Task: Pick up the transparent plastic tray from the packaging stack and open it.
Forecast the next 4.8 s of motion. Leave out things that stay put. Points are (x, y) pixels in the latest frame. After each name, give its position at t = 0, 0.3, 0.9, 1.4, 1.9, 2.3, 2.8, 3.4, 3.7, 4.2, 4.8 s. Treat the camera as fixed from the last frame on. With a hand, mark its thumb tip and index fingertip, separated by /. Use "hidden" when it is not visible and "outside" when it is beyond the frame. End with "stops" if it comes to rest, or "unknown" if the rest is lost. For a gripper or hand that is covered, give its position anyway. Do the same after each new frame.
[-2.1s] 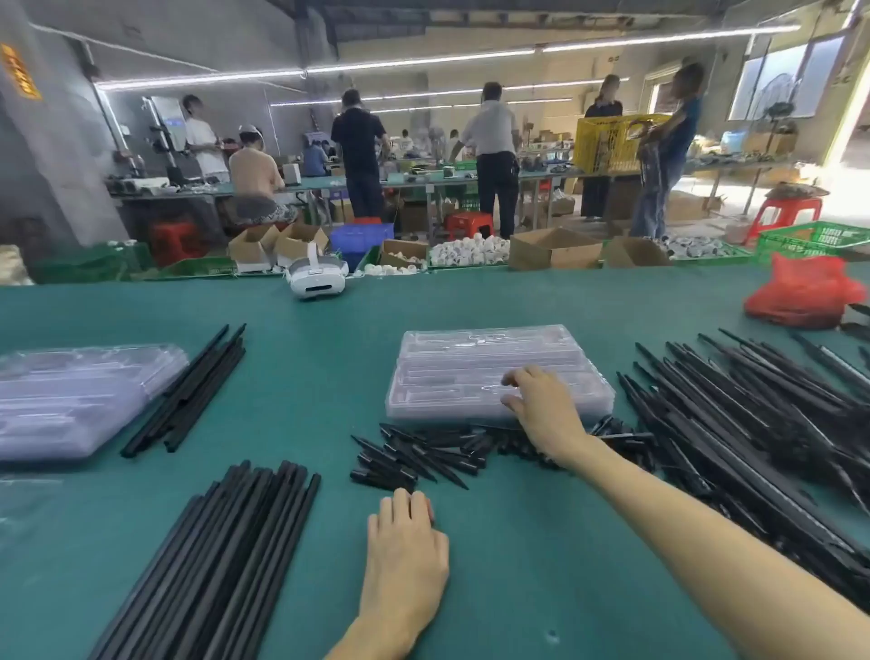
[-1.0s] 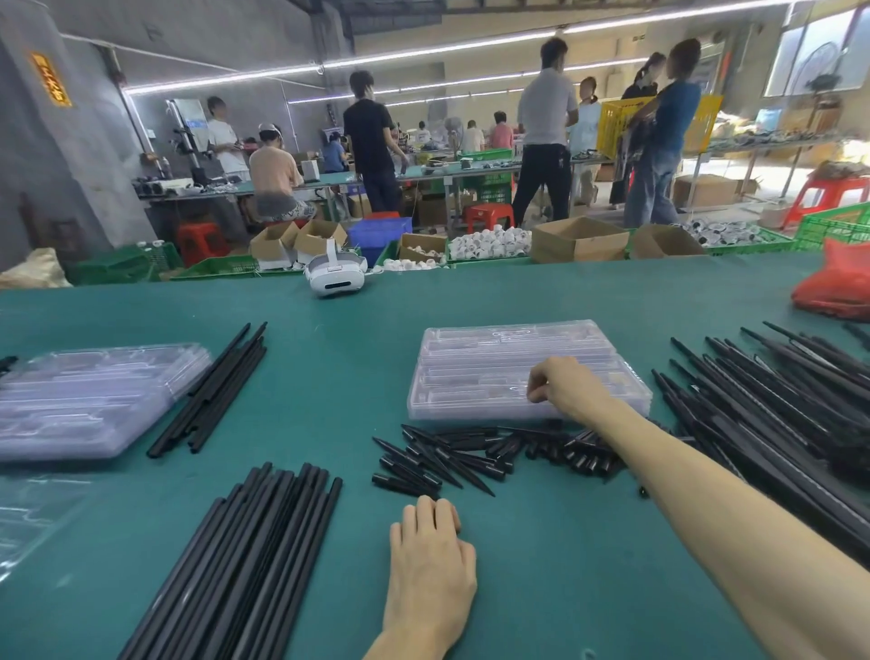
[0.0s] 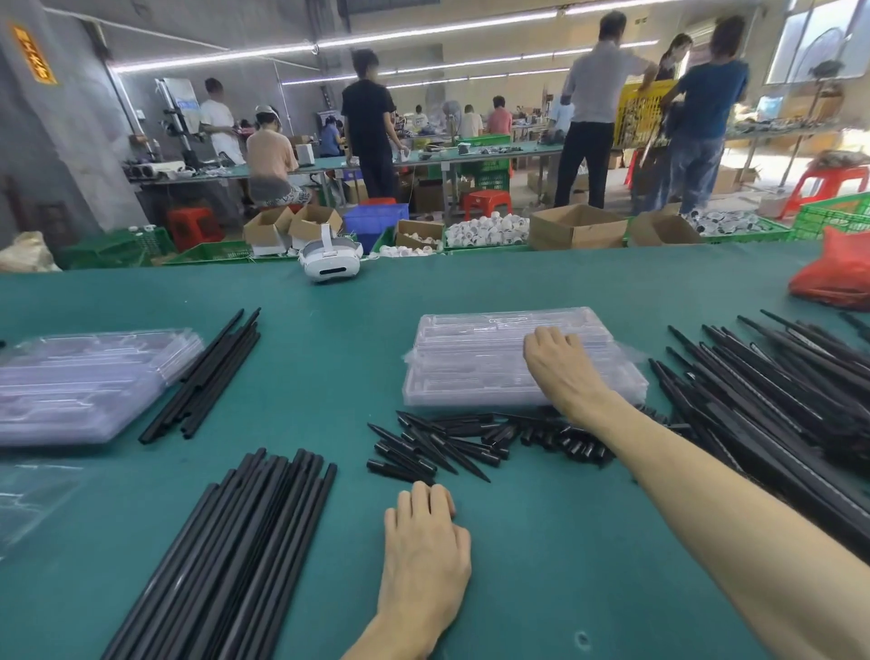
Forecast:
transparent plastic tray: (521, 354) (521, 354) (521, 354) (521, 354) (521, 354) (521, 354) (517, 350) (517, 337) (520, 335) (520, 296) (556, 453)
transparent plastic tray: (521, 344) (521, 345) (520, 349) (520, 349) (519, 351) (519, 350) (517, 344) (517, 333) (519, 331) (520, 293) (557, 452)
left hand: (449, 522)/(453, 516) (449, 521)/(454, 516) (450, 521)/(454, 515) (451, 522)/(453, 515) (450, 523)/(454, 515) (449, 524)/(453, 516) (449, 523)/(452, 516) (449, 523)/(454, 517) (451, 522)/(454, 516) (451, 521)/(454, 516) (428, 509)/(434, 502)
right hand: (557, 359)/(534, 351) (563, 366)/(539, 354) (563, 378)/(537, 376) (528, 372)/(527, 373) (529, 386)/(530, 386) (533, 378)/(532, 384) (549, 344)/(538, 346) (554, 342)/(538, 352) (563, 340)/(545, 346) (550, 308)/(529, 312) (642, 535)/(597, 464)

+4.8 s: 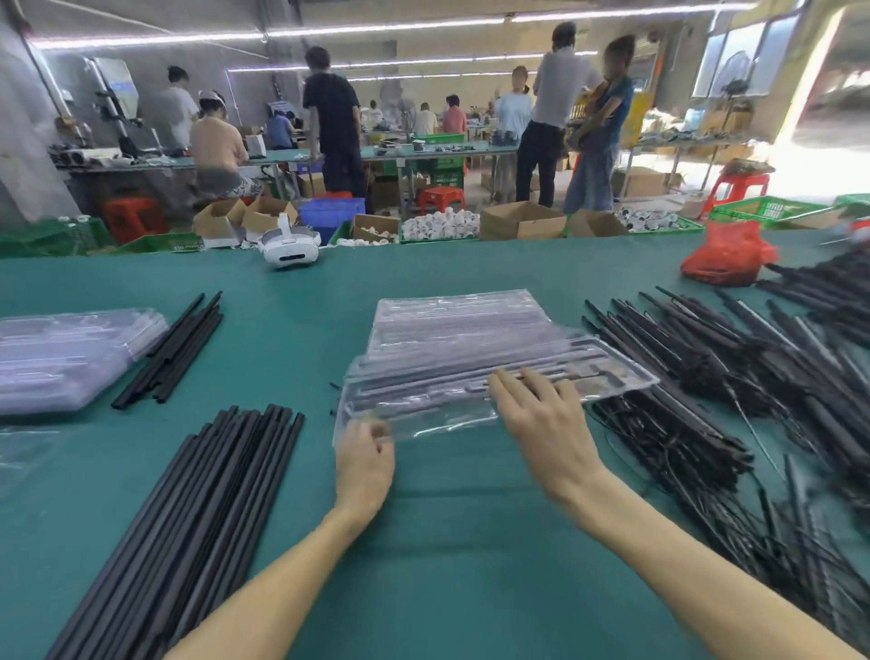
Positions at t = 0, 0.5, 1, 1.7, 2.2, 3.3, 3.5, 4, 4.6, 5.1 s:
transparent plastic tray: (483, 385) (507, 487) (495, 499) (490, 498) (492, 496) (494, 498) (495, 499) (493, 494) (493, 509) (499, 520)
transparent plastic tray: (483, 382) (507, 483) (494, 495) (490, 494) (492, 491) (494, 494) (494, 494) (492, 490) (496, 487) (502, 495)
left hand: (383, 438)/(389, 433) (451, 514)/(449, 503) (489, 579)/(483, 565) (478, 559)/(485, 558) (480, 559)/(484, 558) (483, 561)/(483, 560) (487, 559)/(482, 562) (485, 558)/(481, 553) (480, 520)/(476, 521) (487, 549)/(482, 537)
right hand: (539, 432)/(508, 384) (553, 579)/(513, 509) (501, 579)/(510, 521) (506, 569)/(511, 525) (505, 572)/(512, 529) (506, 577)/(514, 538) (508, 581)/(516, 549) (528, 583)/(526, 576) (518, 582)/(524, 582) (550, 553)/(530, 546)

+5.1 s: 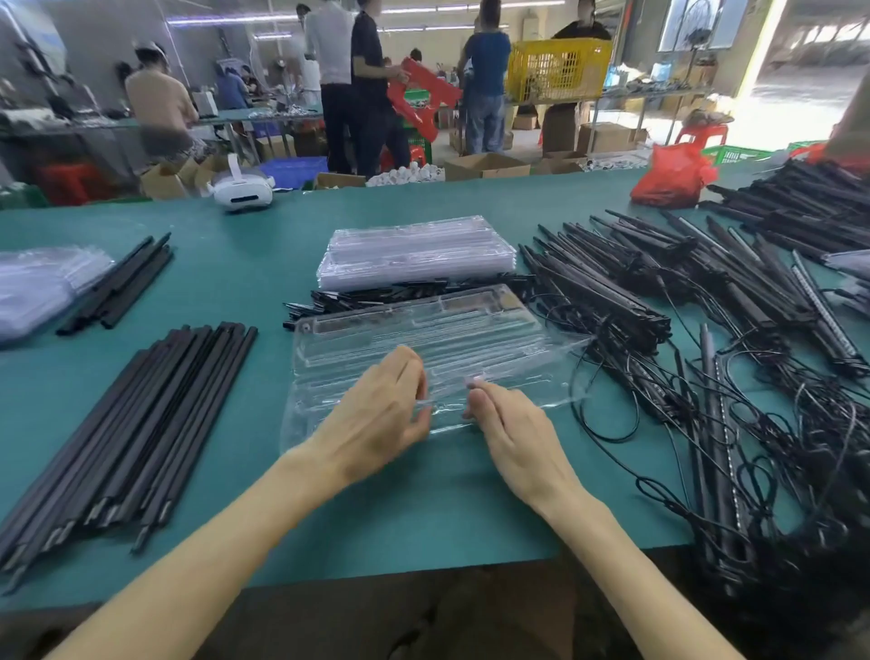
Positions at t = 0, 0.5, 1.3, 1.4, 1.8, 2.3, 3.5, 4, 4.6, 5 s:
transparent plastic tray: (432, 374) (437, 378) (447, 377) stops
transparent plastic tray: (435, 354) (429, 324) (449, 300) (450, 299) (452, 316) (446, 342) (449, 333) (452, 337) (455, 350) (453, 345)
left hand: (423, 405)/(419, 393) (374, 334)/(400, 321) (381, 316)/(393, 313) (377, 314)/(389, 311) (391, 322)/(406, 318) (410, 380)/(434, 352) (445, 415)/(434, 368) (444, 412)/(436, 367) (451, 389)/(431, 347) (450, 390)/(432, 354)
right hand: (474, 388)/(464, 401) (443, 431)/(445, 415) (445, 422)/(450, 428) (446, 421)/(450, 430) (447, 420)/(447, 410) (458, 387)/(476, 375) (460, 386)/(468, 350) (497, 343)/(473, 360) (481, 364)/(476, 342) (482, 373)/(479, 333)

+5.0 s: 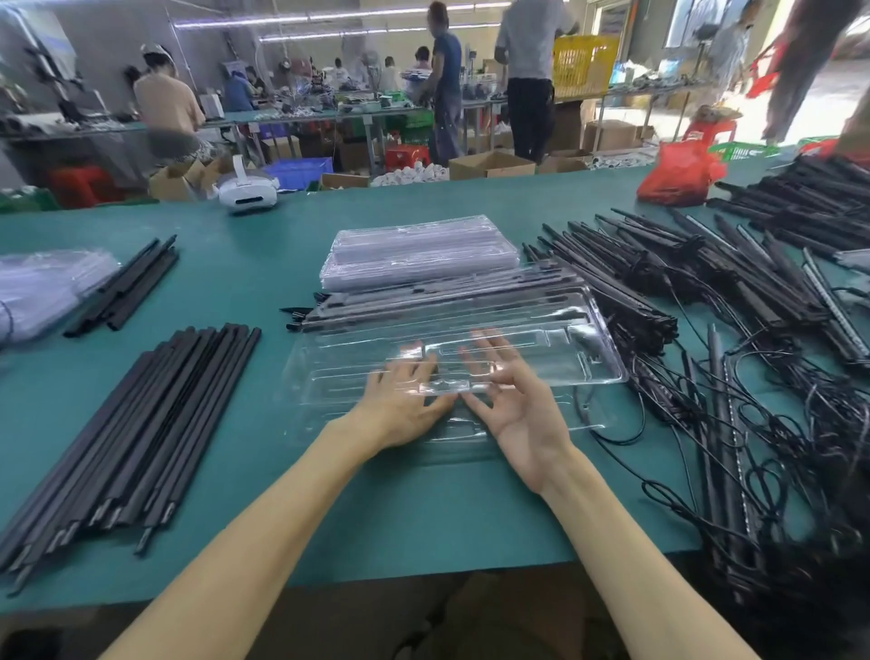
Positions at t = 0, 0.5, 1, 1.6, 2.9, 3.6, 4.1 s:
transparent plastic tray: (449, 385) (446, 380) (440, 380) (436, 368) (444, 373) (435, 379) (428, 383)
transparent plastic tray: (455, 347) (450, 339) (428, 275) (399, 232) (398, 244) stops
left hand: (452, 392)/(435, 355) (423, 370)/(415, 335) (423, 370)/(419, 335) (424, 367)/(419, 331) (424, 368)/(419, 334) (230, 384)/(217, 373) (227, 391)/(217, 378)
right hand: (484, 375)/(481, 334) (475, 379)/(476, 336) (461, 320)/(460, 282) (419, 235)/(418, 237) (449, 377)/(446, 348) (441, 394)/(444, 373) (432, 394)/(440, 367)

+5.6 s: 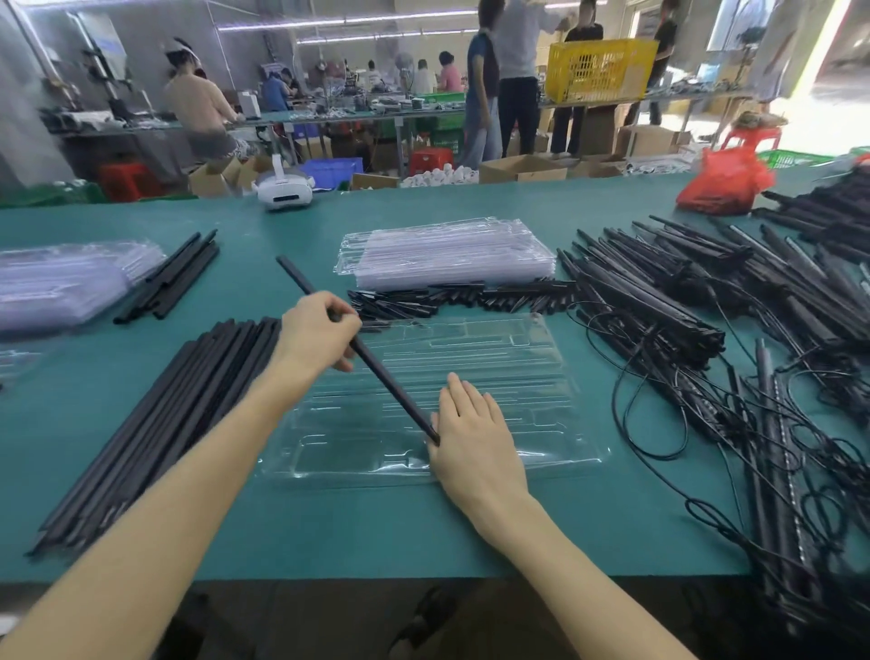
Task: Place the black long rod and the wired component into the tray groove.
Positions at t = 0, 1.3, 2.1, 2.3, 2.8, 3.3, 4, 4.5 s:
long black rod: (359, 348) (434, 376) (434, 390) (432, 390) (431, 391) (467, 395) (470, 394) (459, 390)
left hand: (345, 323)/(354, 318) (424, 375)/(404, 380) (415, 386)/(419, 383) (415, 382)/(421, 382) (417, 388)/(414, 387) (449, 390)/(445, 390) (521, 359)/(500, 332) (522, 363)/(504, 334)
right hand: (431, 421)/(445, 382) (450, 410)/(457, 384) (452, 409)/(459, 378) (449, 409)/(456, 381) (445, 410)/(452, 384) (512, 406)/(496, 387) (542, 412)/(526, 402) (566, 367)/(556, 354)

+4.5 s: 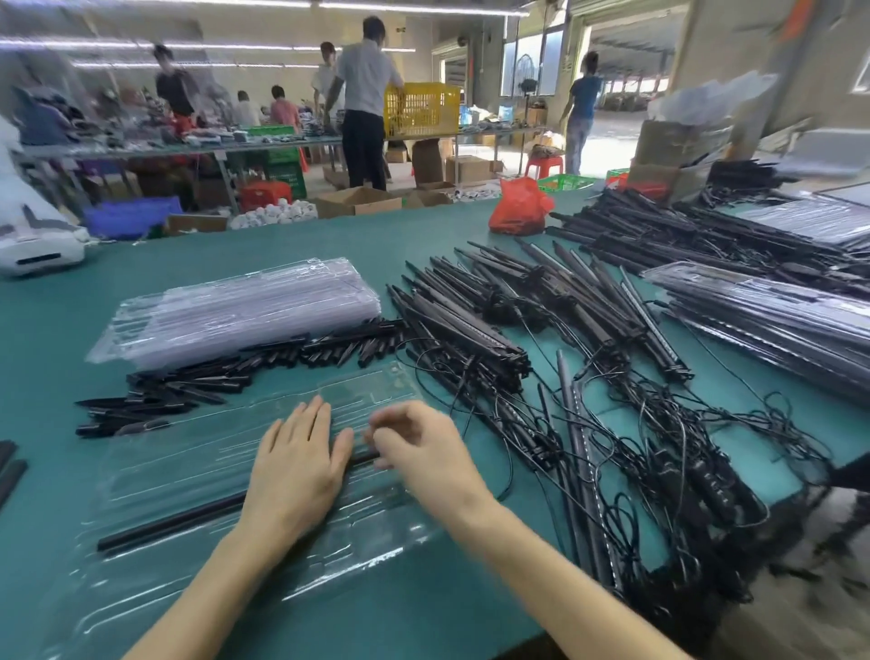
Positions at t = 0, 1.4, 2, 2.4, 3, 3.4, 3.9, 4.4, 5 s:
long black rod: (258, 495) (260, 480) (256, 493) (255, 496) (241, 524) stops
black wired rod component: hidden (477, 267) (435, 223) (350, 296) (332, 418) (309, 425) (294, 455) (306, 462) (256, 488)
left hand: (347, 430)/(327, 397) (348, 427)/(328, 397) (347, 426)/(324, 397) (348, 424)/(319, 394) (318, 412)/(304, 412) (267, 430)/(258, 405) (459, 430)/(461, 431) (479, 394)/(487, 419) (399, 323)/(414, 337)
right hand: (381, 434)/(369, 420) (513, 269)/(491, 260) (493, 204)/(474, 193) (421, 255)/(401, 255) (416, 468)/(410, 442) (407, 489)/(397, 460) (385, 506)/(395, 500) (383, 523)/(392, 507) (361, 514)/(376, 465)

